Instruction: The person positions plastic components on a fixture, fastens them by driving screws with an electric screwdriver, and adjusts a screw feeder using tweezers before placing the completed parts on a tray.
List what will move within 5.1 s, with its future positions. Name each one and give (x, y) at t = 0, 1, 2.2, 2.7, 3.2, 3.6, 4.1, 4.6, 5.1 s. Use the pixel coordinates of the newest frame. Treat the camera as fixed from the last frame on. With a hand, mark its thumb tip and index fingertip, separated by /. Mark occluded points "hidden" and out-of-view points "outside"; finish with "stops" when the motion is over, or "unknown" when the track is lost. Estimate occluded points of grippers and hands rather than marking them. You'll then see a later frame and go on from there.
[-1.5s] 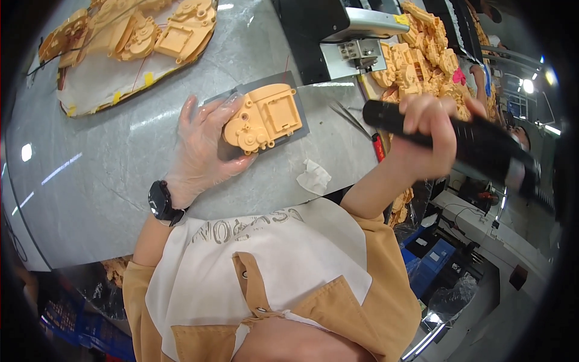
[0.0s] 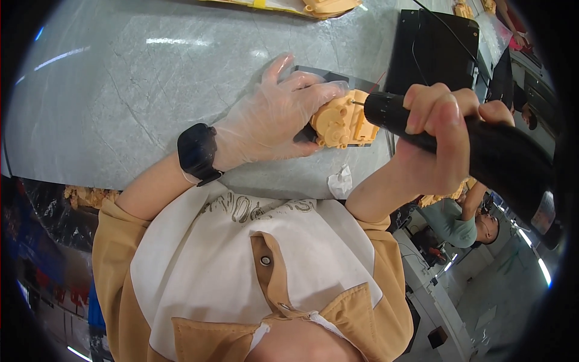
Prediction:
black electric screwdriver: (466, 145) (446, 200) (430, 202) (428, 206) (430, 213) (428, 212) (429, 210) (496, 191) (478, 215)
orange plastic gearbox housing: (346, 120) (68, 222) hidden hidden hidden hidden hidden hidden hidden
orange plastic gearbox housing: (330, 5) (330, 5) (330, 5) (316, 43) (374, 120) (357, 191) (359, 124) stops
gray plastic fixture: (333, 109) (349, 122) stops
left hand: (311, 140)/(336, 95) (70, 222)/(67, 210) (239, 9)/outside (286, 54)/outside (372, 131)/(417, 105) (334, 200)/(411, 159) (327, 140)/(389, 109) (350, 155)/(401, 104) (323, 140)/(370, 95)
right hand: (448, 109)/(490, 89) (458, 199)/(473, 187) (436, 196)/(449, 180) (435, 201)/(446, 186) (435, 207)/(448, 195) (437, 208)/(449, 196) (439, 207)/(453, 194) (500, 167)/(513, 168) (486, 191)/(503, 192)

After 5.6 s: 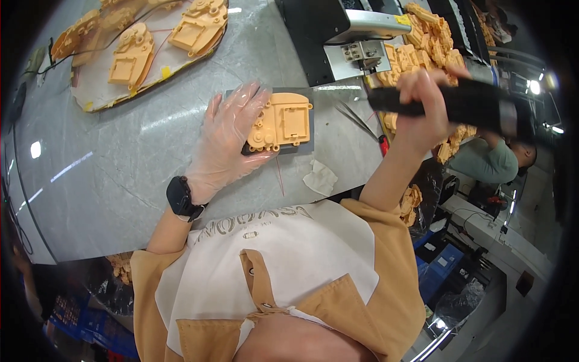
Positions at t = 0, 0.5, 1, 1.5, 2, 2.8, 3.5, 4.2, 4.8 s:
black electric screwdriver: (457, 104) (405, 164) (391, 154) (430, 161) (456, 176) (482, 97) (388, 184) (333, 178) (399, 186)
left hand: (268, 149)/(269, 92) (274, 148)/(270, 94) (274, 148)/(271, 94) (269, 148)/(264, 75) outside (253, 140)/(265, 57) (270, 152)/(260, 96) (267, 156)/(272, 107) (269, 155)/(270, 108)
right hand: (423, 77)/(452, 62) (363, 148)/(408, 104) (351, 145)/(385, 110) (385, 158)/(423, 133) (452, 167)/(472, 151) (451, 57)/(470, 55) (359, 176)/(423, 118) (301, 168)/(340, 122) (361, 158)/(422, 139)

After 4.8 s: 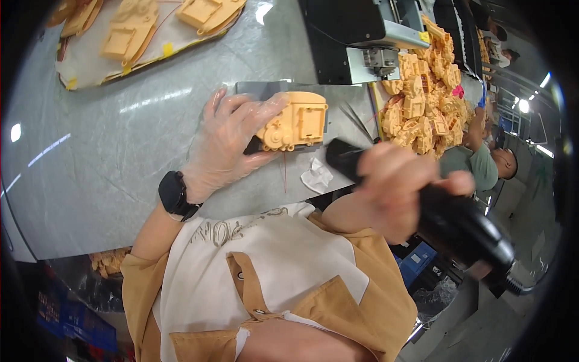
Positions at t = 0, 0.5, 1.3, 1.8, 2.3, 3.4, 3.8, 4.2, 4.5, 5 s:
black electric screwdriver: (425, 201) (453, 146) (410, 108) (414, 124) (437, 180) (425, 176) (424, 180) (457, 149) (464, 83) (434, 177)
orange plastic gearbox housing: (292, 121) (292, 121) (292, 121) (292, 121) (83, 224) hidden hidden hidden hidden hidden
orange plastic gearbox housing: (129, 32) (129, 32) (129, 32) (129, 32) (129, 32) (291, 99) (308, 124) (293, 126) (281, 116) (290, 109)
left hand: (271, 150)/(283, 102) (271, 150)/(284, 99) (275, 149)/(271, 91) (279, 156)/(274, 93) (94, 242)/(82, 202) (291, 134)/(263, 104) (299, 151)/(302, 83) (277, 149)/(304, 94) (281, 147)/(280, 78) (280, 141)/(282, 78)
right hand: (394, 173)/(447, 163) (441, 114)/(474, 110) (365, 71)/(412, 38) (385, 99)/(428, 58) (468, 201)/(478, 151) (448, 182)/(450, 144) (446, 185)/(448, 149) (465, 132)/(476, 120) (466, 58)/(475, 54) (418, 160)/(458, 131)

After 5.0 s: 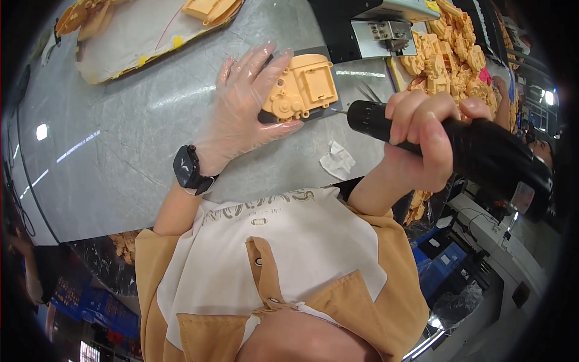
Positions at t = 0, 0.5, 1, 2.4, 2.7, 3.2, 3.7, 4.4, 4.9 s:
black electric screwdriver: (452, 145) (457, 102) (438, 132) (495, 69) (481, 82) (409, 136) (376, 135) (328, 126) (471, 151)
orange plastic gearbox housing: (300, 88) (298, 73) (296, 87) (296, 87) (296, 87) (296, 87) (296, 87) (289, 89) (298, 87)
gray plastic fixture: (299, 91) (295, 77) (292, 89) (292, 89) (292, 89) (292, 89) (292, 89) (278, 87) (292, 87)
left hand: (294, 122)/(288, 57) (294, 120)/(273, 44) (285, 133)/(276, 74) (286, 123)/(280, 64) (283, 126)/(277, 65) (289, 126)/(281, 60) (283, 126)/(285, 62) (290, 119)/(271, 49) (288, 123)/(284, 64)
right hand: (431, 123)/(473, 89) (388, 79)/(429, 59) (370, 105)/(410, 81) (473, 38)/(490, 41) (449, 43)/(472, 40) (363, 132)/(419, 79) (330, 120)/(369, 73) (323, 111)/(328, 62) (466, 121)/(498, 97)

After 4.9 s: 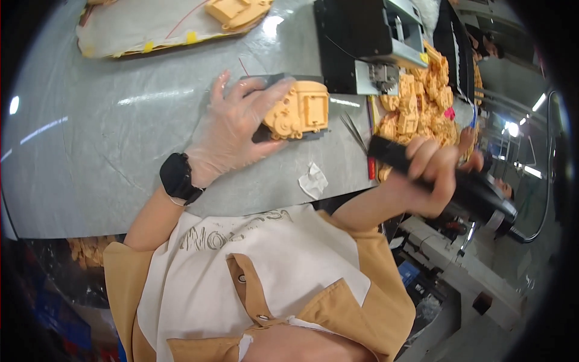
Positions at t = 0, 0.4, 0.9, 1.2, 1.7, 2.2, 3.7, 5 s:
black electric screwdriver: (443, 181) (458, 114) (435, 119) (416, 81) (386, 76) (440, 136) (419, 183) (460, 146)
orange plastic gearbox housing: (238, 12) (238, 12) (238, 12) (238, 12) (238, 12) (238, 12) outside (297, 109)
left hand: (278, 143)/(290, 87) (277, 137)/(289, 79) (282, 143)/(268, 62) (284, 144)/(271, 63) (285, 142)/(273, 66) (289, 129)/(272, 69) outside (320, 141)/(350, 74)
right hand: (442, 159)/(469, 141) (440, 87)/(461, 88) (403, 90)/(436, 71) (355, 52)/(403, 25) (358, 52)/(393, 20) (466, 153)/(484, 106) (422, 181)/(430, 152) (469, 134)/(482, 122)

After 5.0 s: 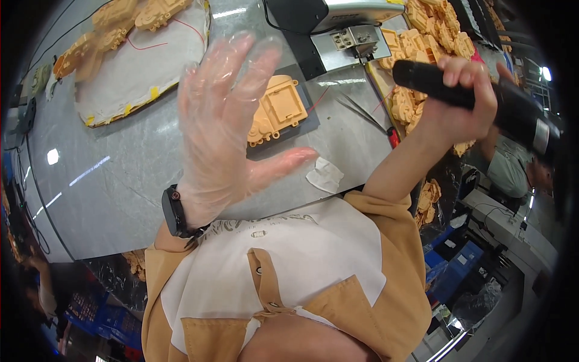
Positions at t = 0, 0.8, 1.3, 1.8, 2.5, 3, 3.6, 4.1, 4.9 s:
black electric screwdriver: (475, 100) (419, 153) (402, 139) (403, 153) (393, 156) (405, 142) (369, 126) (470, 97) (307, 163)
left hand: (293, 138)/(279, 62) (266, 151)/(250, 89) (280, 156)/(273, 115) (280, 149)/(286, 139) (287, 155)/(282, 150) (278, 149)/(259, 90) (275, 146)/(263, 92) (273, 149)/(261, 96) (260, 147)/(256, 95)
right hand: (481, 79)/(494, 57) (414, 147)/(457, 89) (410, 133)/(445, 73) (436, 160)/(474, 99) (413, 162)/(448, 95) (397, 133)/(437, 78) (331, 115)/(355, 64) (472, 68)/(486, 44) (294, 153)/(304, 82)

